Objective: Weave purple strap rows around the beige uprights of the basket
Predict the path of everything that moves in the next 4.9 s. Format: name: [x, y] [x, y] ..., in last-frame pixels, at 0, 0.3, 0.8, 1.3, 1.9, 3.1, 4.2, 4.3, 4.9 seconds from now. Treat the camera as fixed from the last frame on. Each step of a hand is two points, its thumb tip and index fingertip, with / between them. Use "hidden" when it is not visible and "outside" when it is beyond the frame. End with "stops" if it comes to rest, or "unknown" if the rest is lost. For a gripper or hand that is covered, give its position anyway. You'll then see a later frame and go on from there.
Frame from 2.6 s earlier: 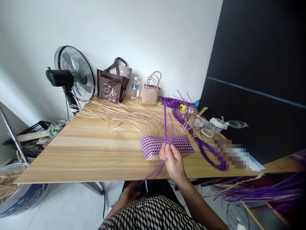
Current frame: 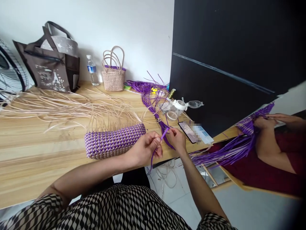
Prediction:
single purple strap: [158, 144] [165, 147] [157, 140] [124, 135] [122, 133] [122, 140] stops
purple-handled scissors: hidden hidden [160, 123] [161, 122] [143, 118] [130, 108] stops
left hand: [165, 138]/[159, 145] [166, 146]/[161, 153] [158, 138]/[155, 145] [130, 109]/[130, 116] [125, 105]/[124, 107] [128, 109]/[129, 113] stops
right hand: [170, 130]/[168, 131] [163, 128]/[165, 123] [168, 124]/[166, 123] [162, 126]/[164, 116] [145, 119]/[137, 114] [129, 112]/[130, 120] [130, 113]/[129, 121] stops

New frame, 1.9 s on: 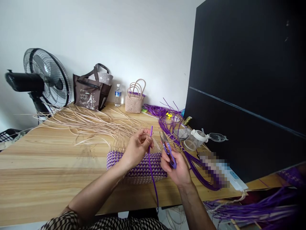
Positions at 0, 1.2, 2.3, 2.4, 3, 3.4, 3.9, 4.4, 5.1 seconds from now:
single purple strap: [150, 163] [151, 172] [151, 173] [151, 173] [151, 174] [149, 175] [154, 168] [155, 166] [153, 165]
purple-handled scissors: [168, 149] [157, 137] [158, 138] [158, 138] [158, 139] [158, 138] [163, 140] stops
left hand: [156, 136]/[152, 136] [158, 140]/[156, 143] [160, 141]/[157, 144] [160, 141]/[157, 144] [160, 141]/[157, 144] [159, 143]/[158, 145] [163, 142]/[157, 141] [158, 138]/[159, 139] [157, 139]/[157, 142]
right hand: [170, 150]/[161, 143] [157, 141]/[155, 149] [158, 142]/[155, 150] [158, 142]/[154, 150] [159, 143]/[154, 150] [159, 142]/[155, 151] [163, 144]/[159, 153] [162, 146]/[158, 155] [161, 145]/[158, 154]

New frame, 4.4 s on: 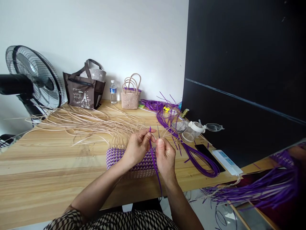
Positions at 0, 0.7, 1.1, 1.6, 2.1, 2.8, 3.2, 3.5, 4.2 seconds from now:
single purple strap: [153, 160] [151, 159] [154, 162] [154, 164] [155, 162] [156, 159] [155, 158] [156, 163] [160, 162]
purple-handled scissors: [159, 135] [159, 135] [156, 134] [156, 136] [157, 137] [163, 134] [169, 141] [182, 155] [173, 136]
left hand: [154, 132]/[157, 134] [154, 134]/[154, 136] [158, 133]/[154, 136] [160, 136]/[153, 139] unknown
right hand: [159, 140]/[157, 149] [159, 139]/[156, 149] [155, 140]/[153, 147] [154, 140]/[152, 143] [154, 140]/[153, 145] [161, 139]/[158, 146] [167, 147]/[164, 152] [180, 159]/[180, 155] [178, 142]/[176, 140]

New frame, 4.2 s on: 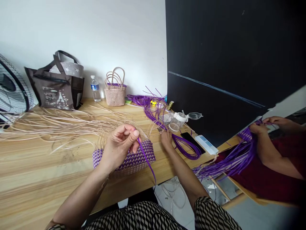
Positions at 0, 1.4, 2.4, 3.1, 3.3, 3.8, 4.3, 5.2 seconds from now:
purple and beige unfinished basket: [127, 160] [127, 160] [127, 160] [127, 160] [127, 160] [127, 160] [127, 166] [127, 147]
single purple strap: [145, 157] [141, 137] [138, 147] [135, 142] [134, 142] [136, 144] [140, 155] [139, 147]
left hand: [141, 131]/[137, 135] [139, 131]/[137, 131] [135, 134]/[135, 133] [132, 126]/[131, 130] [131, 126]/[130, 131] [134, 128]/[132, 134] [121, 152]/[116, 158] [125, 154]/[122, 150]
right hand: [166, 134]/[164, 132] [138, 138]/[138, 133] [132, 135]/[134, 137] [131, 133]/[129, 137] [129, 134]/[128, 137] [131, 137]/[130, 138] [140, 157]/[139, 157] [138, 146]/[136, 145]

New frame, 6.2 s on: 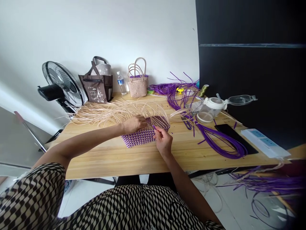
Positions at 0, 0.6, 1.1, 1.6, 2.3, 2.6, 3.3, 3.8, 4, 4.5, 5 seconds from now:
single purple strap: [156, 129] [156, 130] [153, 129] [150, 132] [152, 132] [151, 132] [151, 130] [162, 153] [163, 151] [163, 151] [157, 146]
left hand: [146, 128]/[145, 129] [146, 127]/[145, 130] [146, 128]/[149, 128] [147, 127]/[148, 125] [141, 127]/[140, 130] [142, 127]/[141, 128] [145, 124]/[147, 123] [141, 133]/[147, 130] [140, 132]/[146, 130] [139, 128]/[142, 129] [143, 130]/[148, 128]
right hand: [157, 130]/[154, 129] [156, 131]/[154, 129] [154, 131]/[152, 129] [149, 136]/[147, 136] [152, 135]/[150, 134] [152, 135]/[150, 132] [152, 133]/[150, 132] [144, 126]/[141, 123] [143, 124]/[141, 125] [146, 123]/[143, 123] [146, 123]/[146, 126]

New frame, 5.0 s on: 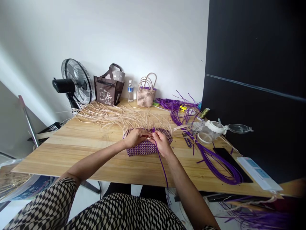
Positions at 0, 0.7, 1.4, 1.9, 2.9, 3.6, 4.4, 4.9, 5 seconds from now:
single purple strap: [160, 157] [164, 162] [162, 163] [154, 162] [138, 160] [164, 173] [162, 170] [160, 167] [160, 167]
left hand: [148, 139]/[154, 137] [149, 140]/[149, 144] [146, 140]/[144, 143] [147, 137]/[145, 139] [148, 140]/[148, 141] [150, 141]/[148, 143] [148, 143]/[150, 138] [148, 145]/[148, 146] [148, 145]/[149, 145]
right hand: [153, 132]/[151, 135] [150, 136]/[149, 139] [161, 165]/[161, 173] unknown

